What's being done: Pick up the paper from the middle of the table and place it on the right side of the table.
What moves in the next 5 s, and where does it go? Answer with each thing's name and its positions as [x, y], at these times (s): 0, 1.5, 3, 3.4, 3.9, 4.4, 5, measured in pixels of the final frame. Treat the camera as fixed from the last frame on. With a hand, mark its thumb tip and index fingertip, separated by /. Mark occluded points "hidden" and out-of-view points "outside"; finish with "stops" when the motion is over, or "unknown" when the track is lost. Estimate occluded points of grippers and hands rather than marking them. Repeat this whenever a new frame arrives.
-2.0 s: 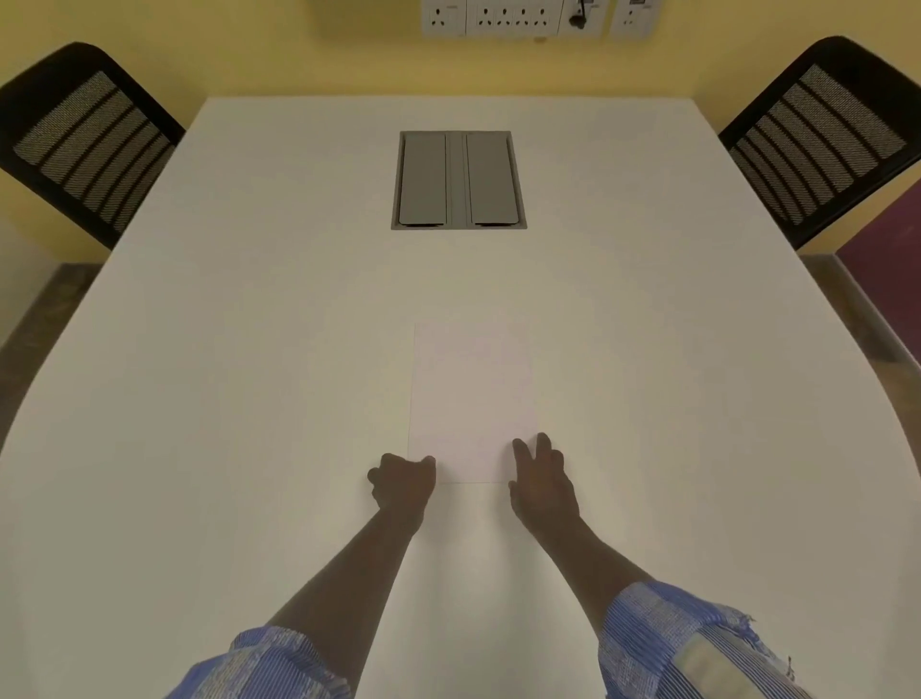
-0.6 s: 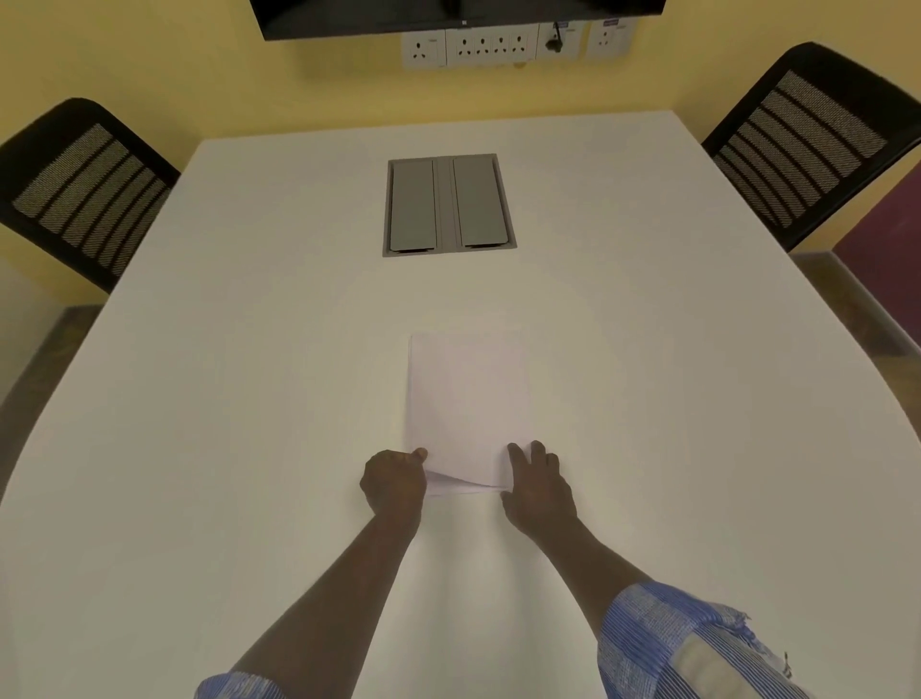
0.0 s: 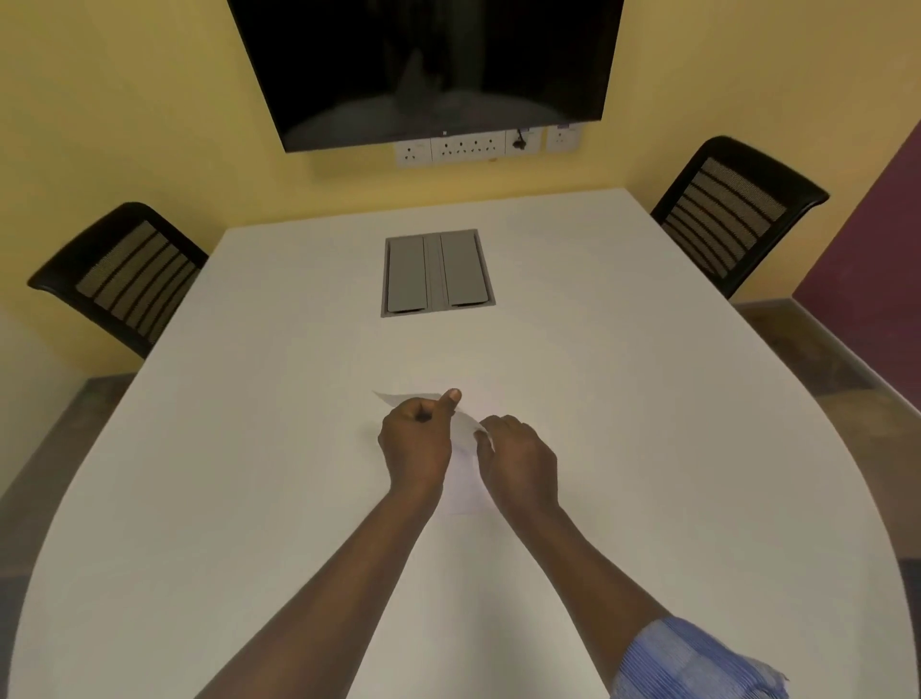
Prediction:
white paper sheet: [449, 408] hidden outside outside outside outside [794, 122]

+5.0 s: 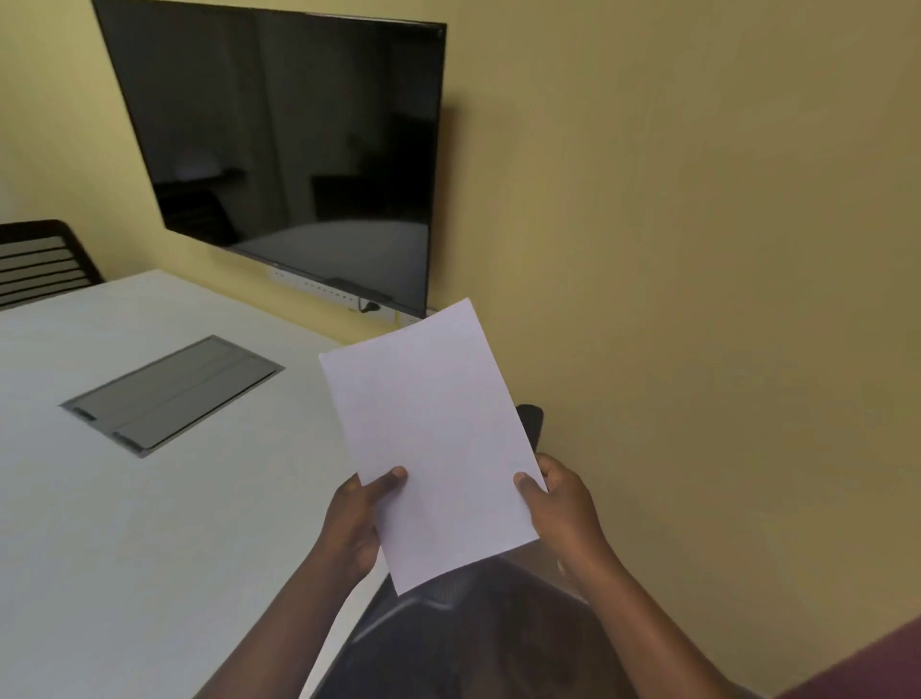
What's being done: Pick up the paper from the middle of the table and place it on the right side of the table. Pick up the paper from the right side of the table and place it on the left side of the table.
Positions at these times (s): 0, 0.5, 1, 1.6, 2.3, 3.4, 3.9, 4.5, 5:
white paper sheet: [435, 444] [351, 430] [340, 492] [371, 470] stops
left hand: [408, 473]/[405, 458] [322, 460]/[328, 457] [318, 510]/[283, 503] [336, 513]/[298, 494] [336, 514]/[297, 497] [378, 451]/[334, 417] [417, 533]/[359, 459] outside outside
right hand: [520, 471]/[509, 460] [417, 409]/[415, 408] [388, 463]/[387, 465] [352, 490]/[362, 462] [353, 493]/[363, 464] [400, 427]/[421, 395] [431, 507]/[465, 447] outside/[209, 690] outside

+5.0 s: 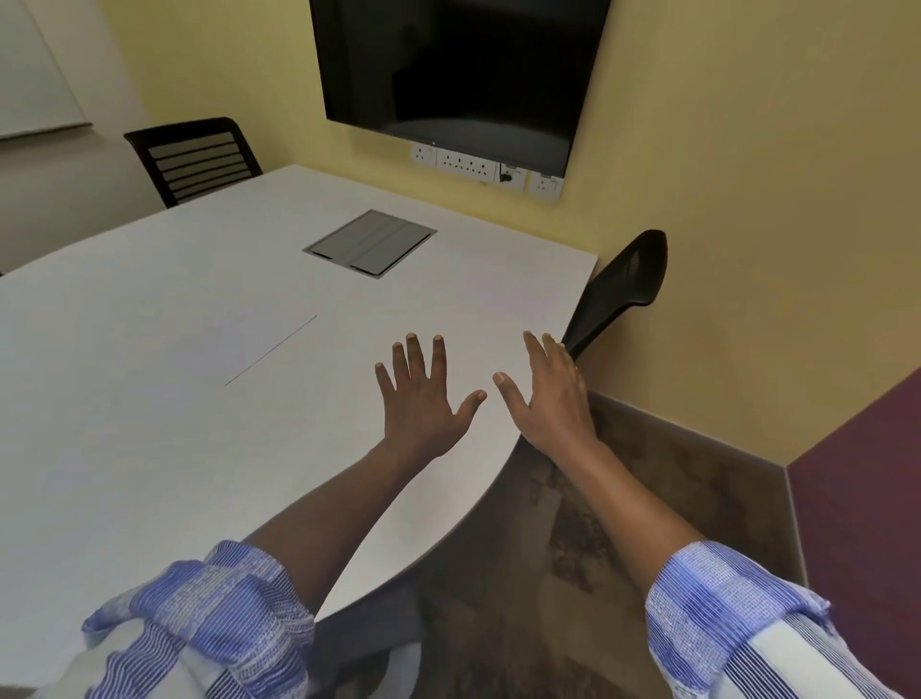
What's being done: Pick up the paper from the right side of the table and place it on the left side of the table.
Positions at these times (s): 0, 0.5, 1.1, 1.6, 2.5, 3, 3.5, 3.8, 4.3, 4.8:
white paper sheet: [237, 343] [237, 343] [237, 343] [237, 343] [237, 343] [237, 343] [237, 343] [262, 347] [268, 343] [258, 331]
left hand: [478, 388]/[433, 338] [390, 544]/[348, 451] [60, 681]/[54, 540] outside [82, 376]/[85, 348] [165, 360]/[164, 342] [194, 357]/[182, 342] [202, 353]/[186, 337] [209, 311]/[205, 317] [198, 303]/[166, 292]
right hand: [498, 373]/[529, 333] [399, 525]/[461, 463] [48, 659]/[173, 564] outside [96, 364]/[152, 345] [168, 367]/[208, 353] [193, 381]/[225, 372] [194, 382]/[227, 367] [196, 384]/[227, 369] [182, 353]/[231, 346]

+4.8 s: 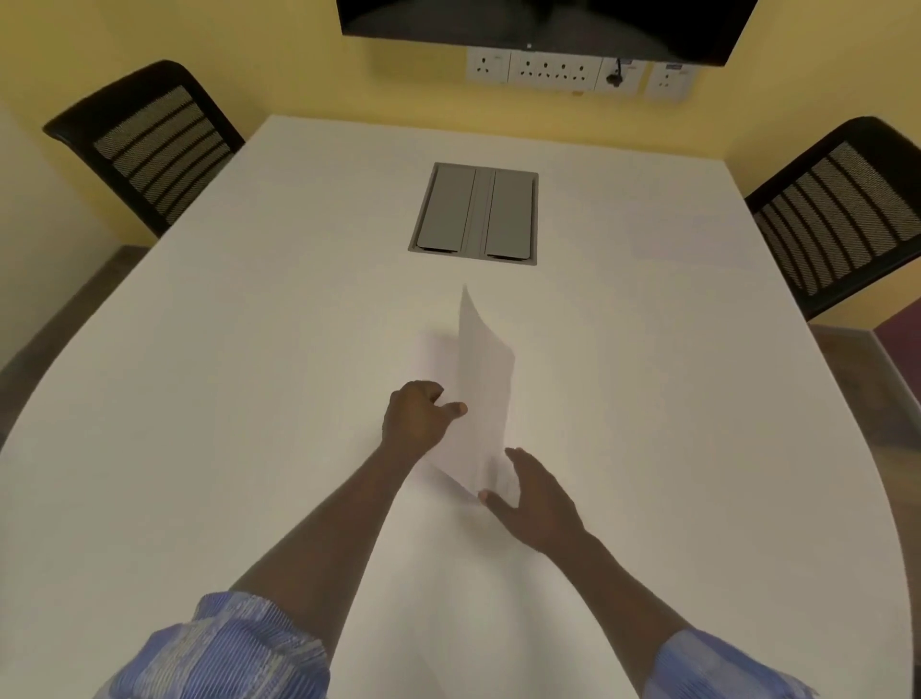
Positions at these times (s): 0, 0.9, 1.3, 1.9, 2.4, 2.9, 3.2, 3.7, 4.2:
white paper sheet: [479, 396] [298, 566] outside outside outside outside outside [137, 140] [255, 167]
left hand: [463, 407]/[426, 411] [88, 658]/[66, 672] outside outside outside outside outside [10, 78]/[17, 80] [181, 106]/[189, 114]
right hand: [481, 489]/[511, 445] [390, 633]/[380, 607] outside outside outside outside outside [56, 140]/[78, 142] [189, 173]/[193, 175]

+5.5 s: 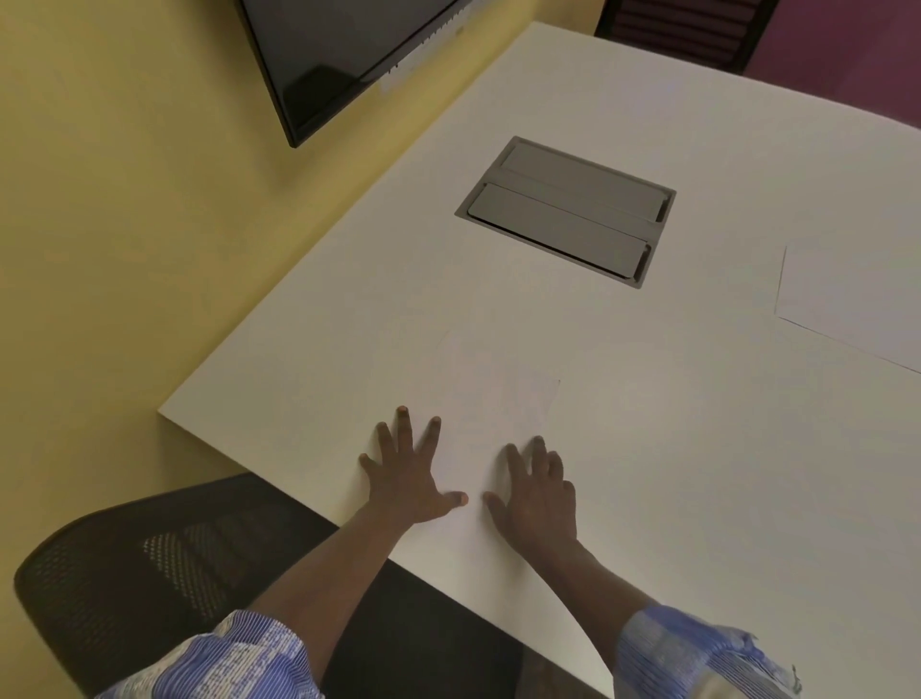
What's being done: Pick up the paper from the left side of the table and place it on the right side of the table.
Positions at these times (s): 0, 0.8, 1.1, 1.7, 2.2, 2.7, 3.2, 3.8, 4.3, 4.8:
left hand: [466, 493]/[431, 415] [560, 506]/[514, 408] [707, 610]/[651, 474] outside outside outside outside outside outside outside
right hand: [487, 493]/[514, 447] [560, 509]/[600, 451] [708, 619]/[769, 546] outside unknown

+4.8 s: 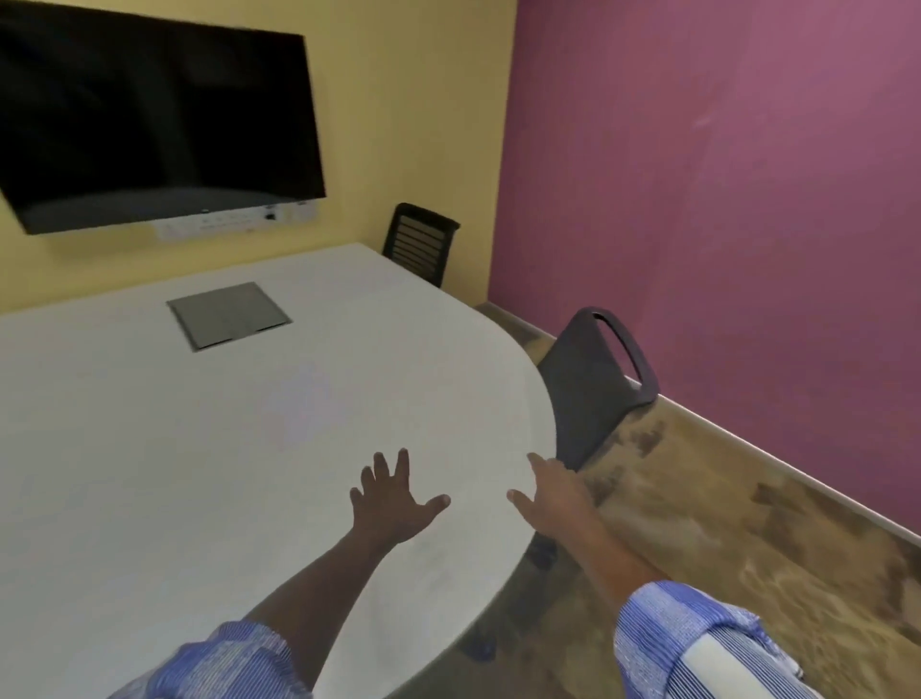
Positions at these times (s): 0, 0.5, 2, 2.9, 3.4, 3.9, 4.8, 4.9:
white paper sheet: [298, 401] [298, 401] [300, 401] [301, 406] [301, 399] [300, 360] [455, 323] [467, 338]
left hand: [448, 494]/[401, 447] [359, 450]/[314, 442] [338, 411]/[294, 420] [281, 428]/[284, 433] [283, 409]/[285, 417] [299, 320]/[300, 334] [402, 290]/[402, 300] [421, 317]/[418, 324]
right hand: [509, 488]/[533, 453] [395, 446]/[403, 417] [347, 426]/[350, 409] [348, 433]/[350, 411] [344, 432]/[350, 410] [326, 344]/[327, 344] [493, 279]/[492, 283] [502, 298]/[502, 303]

